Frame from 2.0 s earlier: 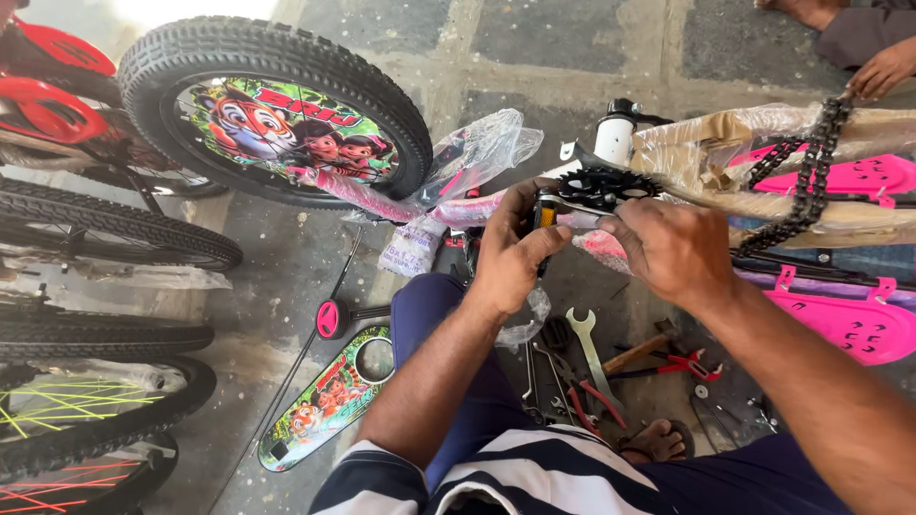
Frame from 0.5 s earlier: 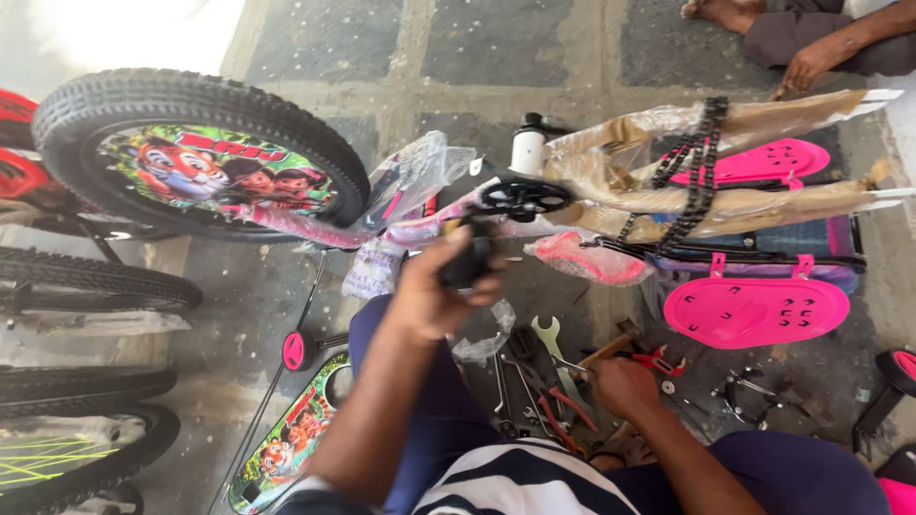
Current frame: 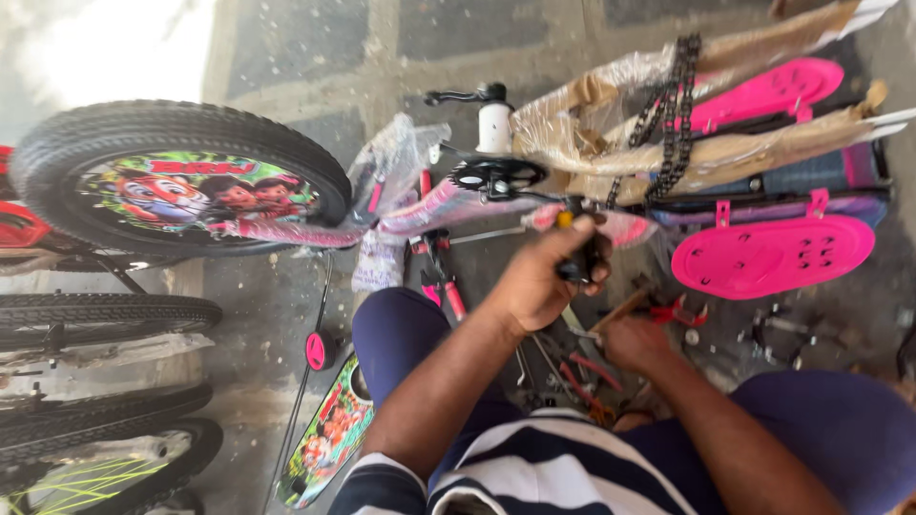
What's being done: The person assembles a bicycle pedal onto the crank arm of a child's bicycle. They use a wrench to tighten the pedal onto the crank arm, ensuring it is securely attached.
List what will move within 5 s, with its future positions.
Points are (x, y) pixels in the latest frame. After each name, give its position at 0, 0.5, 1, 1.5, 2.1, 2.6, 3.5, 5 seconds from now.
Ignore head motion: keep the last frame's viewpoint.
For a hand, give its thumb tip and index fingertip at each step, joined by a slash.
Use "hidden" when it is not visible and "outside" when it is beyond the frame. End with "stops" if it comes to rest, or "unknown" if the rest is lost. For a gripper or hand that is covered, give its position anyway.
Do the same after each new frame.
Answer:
black pedal with orange reflectors: (577, 246) (475, 257) (521, 262) stops
black pedal with orange reflectors: hidden hidden hidden hidden (590, 310) (606, 298) (587, 169) (534, 13)
small steel wrench: (584, 333) (584, 323) (569, 358) (588, 345) (588, 345) (588, 345) hidden hidden
left hand: (573, 226)/(592, 225) (482, 240)/(490, 234) (542, 322)/(540, 305) (548, 296)/(545, 281) (589, 302)/(585, 289) (593, 292)/(602, 270) (533, 262)/(522, 230) outside
right hand: (602, 342)/(609, 341) (602, 348)/(609, 347) (597, 382)/(590, 372) (606, 372)/(597, 366) (603, 304)/(603, 285) (608, 314)/(623, 279) (628, 185)/(620, 136) outside

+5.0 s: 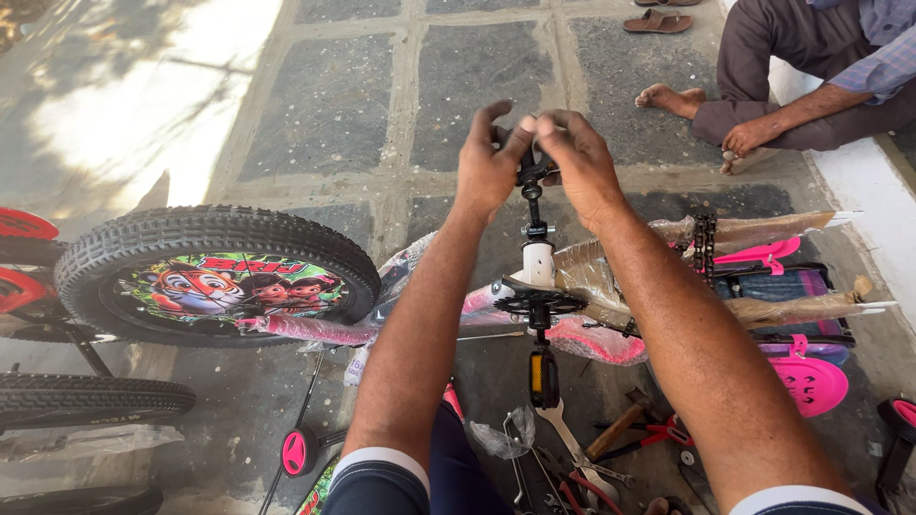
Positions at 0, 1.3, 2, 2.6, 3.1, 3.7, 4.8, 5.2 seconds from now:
black pedal with orange reflectors: (527, 150) (547, 144) (545, 170) (467, 208) (467, 208) (467, 208) (526, 347) (571, 452)
pink child's bicycle: (527, 293) (527, 293) (527, 293) (527, 293) (520, 240) (618, 248) (518, 313) (513, 311)
left hand: (521, 118)/(514, 107) (537, 131)/(540, 126) (534, 152)/(540, 134) (466, 327)/(471, 318) (508, 338)/(506, 317) (480, 262)/(452, 236) (561, 420)/(556, 394) (537, 457)/(542, 431)
right hand: (548, 125)/(540, 126) (553, 152)/(541, 142) (545, 138)/(536, 141) (603, 221)/(622, 221) (591, 248)/(615, 223) (628, 284)/(632, 266) (567, 291)/(583, 257) (580, 303)/(587, 274)

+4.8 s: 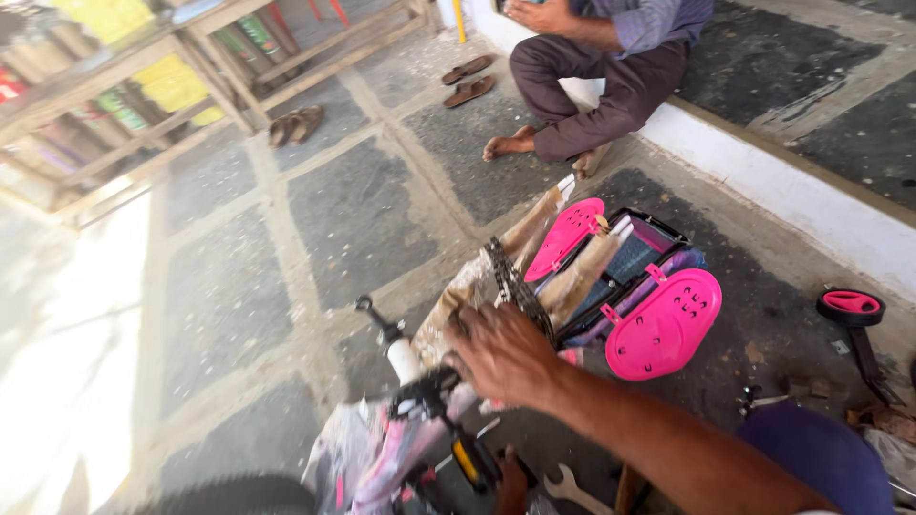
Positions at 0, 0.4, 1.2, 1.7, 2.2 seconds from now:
black pedal with orange reflectors: (446, 412) (496, 509) (355, 229) (344, 236) (345, 237)
pink child's bicycle: (415, 393) (415, 389) (417, 356) stops
left hand: (524, 455)/(514, 429) (500, 507)/(501, 477) (343, 265)/(334, 245) (378, 270)/(373, 246) (375, 270)/(381, 250)
right hand: (452, 358)/(458, 322) (470, 363)/(469, 334) (387, 216)/(379, 170) (382, 225)/(376, 195) (385, 226)/(375, 201)

